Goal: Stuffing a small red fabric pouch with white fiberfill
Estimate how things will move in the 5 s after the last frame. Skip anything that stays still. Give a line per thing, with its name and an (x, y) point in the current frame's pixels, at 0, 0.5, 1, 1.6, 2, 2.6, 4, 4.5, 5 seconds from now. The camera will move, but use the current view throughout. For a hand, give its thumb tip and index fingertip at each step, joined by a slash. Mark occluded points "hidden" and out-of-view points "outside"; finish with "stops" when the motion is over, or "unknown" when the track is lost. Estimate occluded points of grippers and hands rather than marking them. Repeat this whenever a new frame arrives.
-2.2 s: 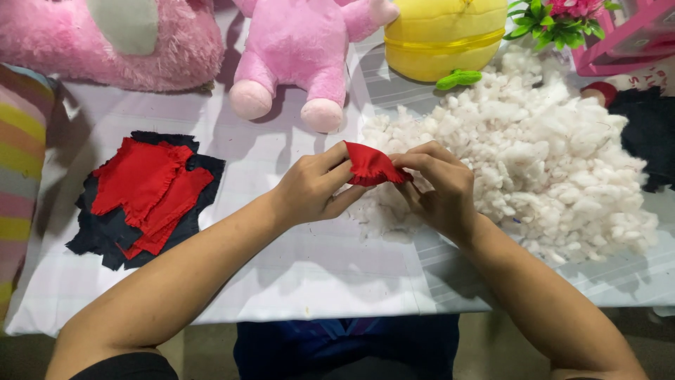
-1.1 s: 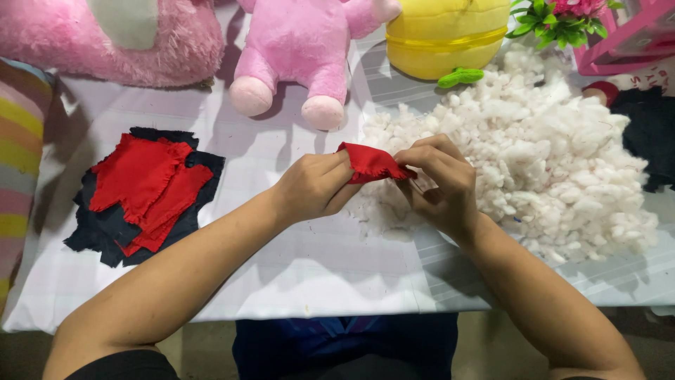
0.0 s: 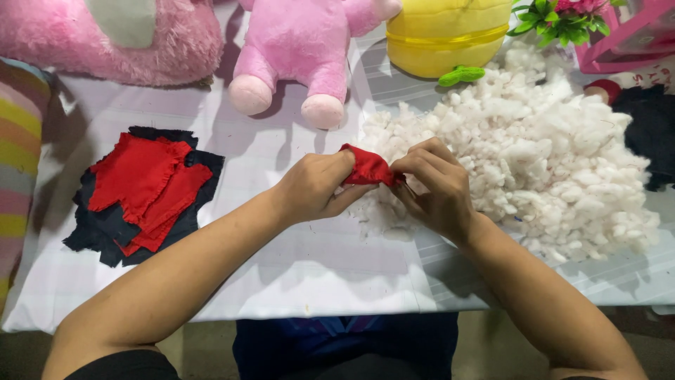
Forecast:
small red fabric pouch: (369, 167) (365, 168) (367, 172) (370, 170) (378, 176) (386, 175) (388, 169) (419, 147) (412, 154)
left hand: (372, 186)/(351, 181) (370, 185)/(350, 181) (368, 183)/(351, 185) (371, 188)/(349, 185) (367, 184)/(360, 182) (369, 184)/(371, 176) (363, 168)/(367, 173) (365, 167)/(378, 165) (365, 168)/(372, 163)
right hand: (388, 170)/(388, 176) (384, 171)/(378, 170) (385, 173)/(381, 173) (392, 164)/(389, 164) (376, 179)/(379, 162) (395, 165)/(390, 159) (382, 169)/(381, 150) (429, 137)/(424, 130) (410, 146)/(419, 147)

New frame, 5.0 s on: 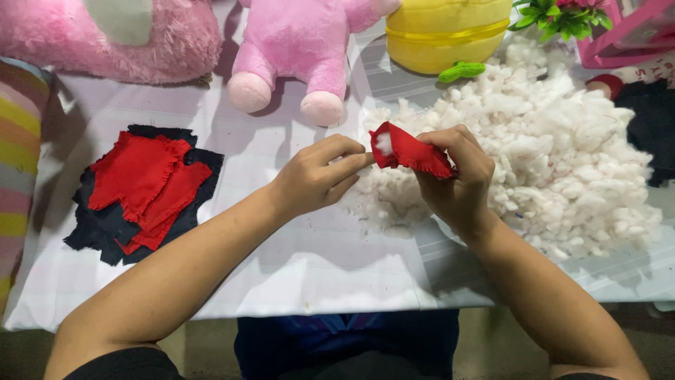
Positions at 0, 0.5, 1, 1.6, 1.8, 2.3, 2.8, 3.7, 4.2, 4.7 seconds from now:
small red fabric pouch: (411, 151) (411, 149) (408, 150) (396, 167) (393, 171) (387, 176) (414, 147) (393, 167) (384, 170) (378, 165)
left hand: (364, 165)/(371, 160) (358, 158)/(373, 154) (361, 165)/(367, 161) (368, 175)/(374, 160) (370, 173)/(371, 168) (368, 176)/(361, 175) (368, 177)/(359, 167) (378, 181)/(368, 176) (372, 183)/(355, 177) (375, 176)/(350, 170)
right hand: (410, 143)/(419, 144) (412, 145)/(418, 147) (409, 145)/(405, 136) (391, 161)/(395, 156) (392, 162)/(394, 164) (392, 169)/(385, 169) (420, 143)/(426, 142) (390, 162)/(390, 158) (387, 165)/(381, 161) (392, 164)/(393, 154)

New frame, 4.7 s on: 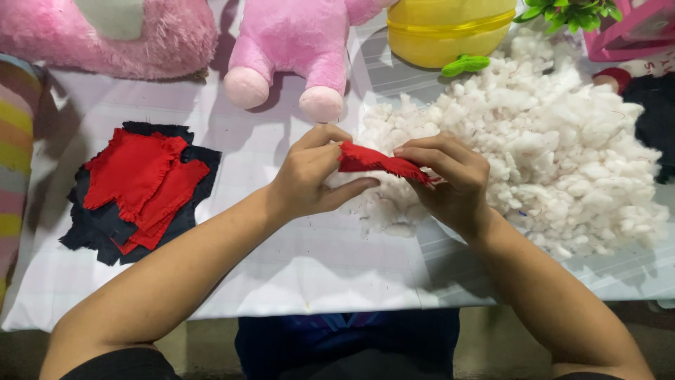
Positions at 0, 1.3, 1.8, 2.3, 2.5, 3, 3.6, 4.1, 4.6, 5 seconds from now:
small red fabric pouch: (381, 163) (373, 151) (371, 156) (367, 158) (366, 158) (367, 159) (365, 158) (366, 164) (359, 160) (361, 160)
left hand: (378, 174)/(351, 168) (371, 155)/(353, 161) (366, 159)/(350, 173) (376, 164)/(343, 173) (371, 159)/(340, 175) (366, 157)/(343, 178) (370, 160)/(352, 178) (371, 168)/(350, 183) (376, 166)/(355, 174) (366, 160)/(344, 177)
right hand: (395, 162)/(396, 152) (396, 155)/(393, 149) (398, 151)/(398, 148) (392, 156)/(391, 153) (396, 150)/(392, 154) (392, 158)/(390, 158) (389, 159)/(385, 158) (392, 167)/(390, 167) (388, 169)/(384, 171) (390, 168)/(382, 173)

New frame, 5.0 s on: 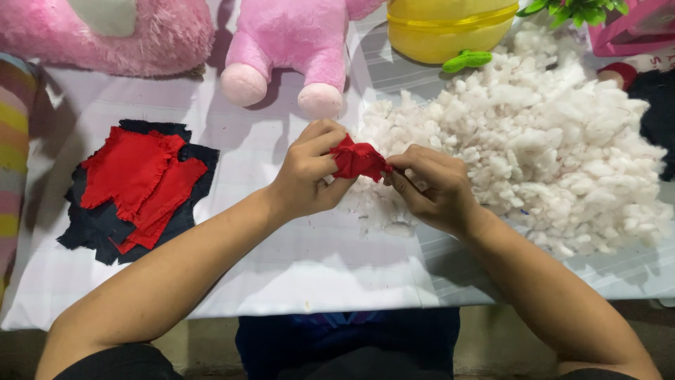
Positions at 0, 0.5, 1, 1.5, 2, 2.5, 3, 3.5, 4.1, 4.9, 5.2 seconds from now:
left hand: (364, 159)/(341, 176) (376, 171)/(354, 173) (369, 163)/(344, 181) (380, 176)/(366, 172) (380, 177)/(368, 172) (377, 174)/(367, 171) (375, 169)/(355, 170) (372, 167)/(350, 174) (374, 170)/(362, 168) (378, 181)/(369, 173) (373, 172)/(363, 172)

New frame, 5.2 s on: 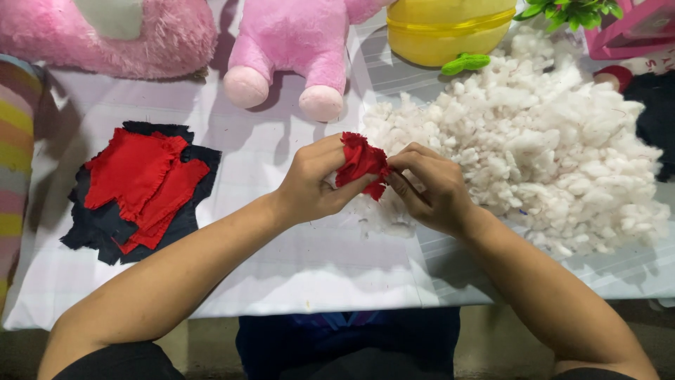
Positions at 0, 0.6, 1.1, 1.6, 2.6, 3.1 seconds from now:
small red fabric pouch: (362, 163) (364, 162) (366, 157) (365, 157) (400, 135) (437, 117)
left hand: (375, 173)/(365, 173) (374, 169)/(358, 176) (375, 170)/(359, 173) (374, 171)/(359, 174) (358, 150)/(354, 140) (369, 155)/(376, 152)
right hand: (388, 168)/(380, 170) (387, 171)/(379, 172) (378, 180)/(378, 169) (387, 171)/(381, 173) (431, 137)/(428, 132) (483, 119)/(472, 110)

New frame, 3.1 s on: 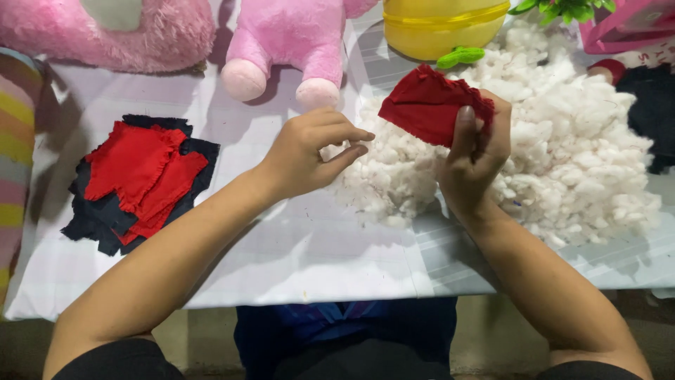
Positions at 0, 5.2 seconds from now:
small red fabric pouch: (432, 107) (423, 125)
left hand: (365, 144)/(372, 141) outside
right hand: (477, 107)/(467, 99) (439, 124)/(436, 109)

